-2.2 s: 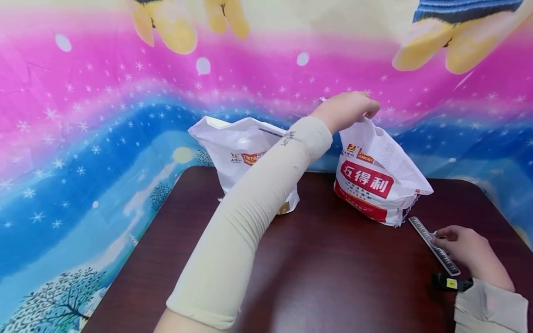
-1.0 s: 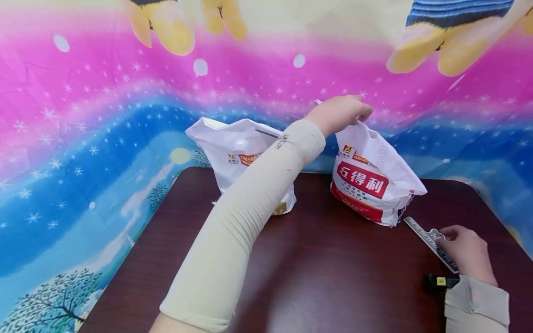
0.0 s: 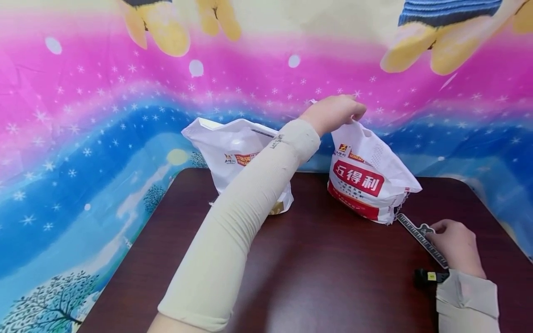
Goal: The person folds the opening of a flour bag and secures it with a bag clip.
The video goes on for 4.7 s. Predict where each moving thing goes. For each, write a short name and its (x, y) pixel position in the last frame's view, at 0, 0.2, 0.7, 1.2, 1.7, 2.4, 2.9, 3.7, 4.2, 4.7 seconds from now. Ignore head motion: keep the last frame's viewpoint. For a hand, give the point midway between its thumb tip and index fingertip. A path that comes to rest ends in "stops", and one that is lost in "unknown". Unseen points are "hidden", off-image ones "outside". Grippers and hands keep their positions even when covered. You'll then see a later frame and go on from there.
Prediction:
white bag clip with toothed jaws: (423, 240) (423, 240) (423, 239) (422, 239) (423, 236) (424, 224) (431, 217) (439, 198) (438, 192) (437, 190)
right hand: (436, 233) (435, 233) (433, 230) (430, 231) (432, 227) (437, 220) (443, 214) (454, 199) (454, 191) (452, 190)

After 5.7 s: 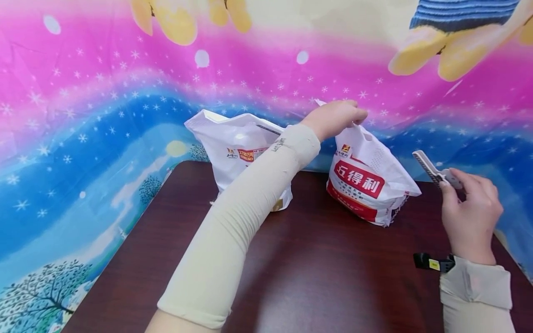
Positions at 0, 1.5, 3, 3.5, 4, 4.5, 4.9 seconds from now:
white bag clip with toothed jaws: (438, 177) (423, 168) (399, 168) stops
right hand: (455, 174) (439, 161) (413, 161) stops

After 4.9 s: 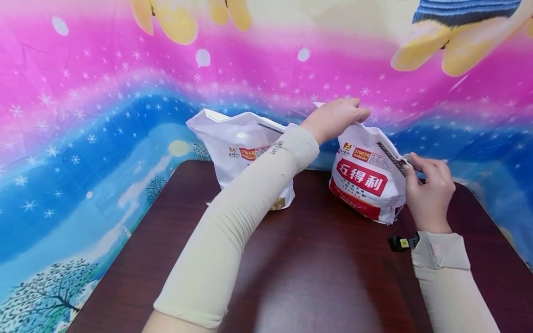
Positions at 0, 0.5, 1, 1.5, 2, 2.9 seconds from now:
left hand: (374, 113) (372, 113) (363, 117) (364, 122) (343, 147) (277, 164)
right hand: (414, 158) (411, 159) (411, 161) (412, 162) (430, 162) (447, 173)

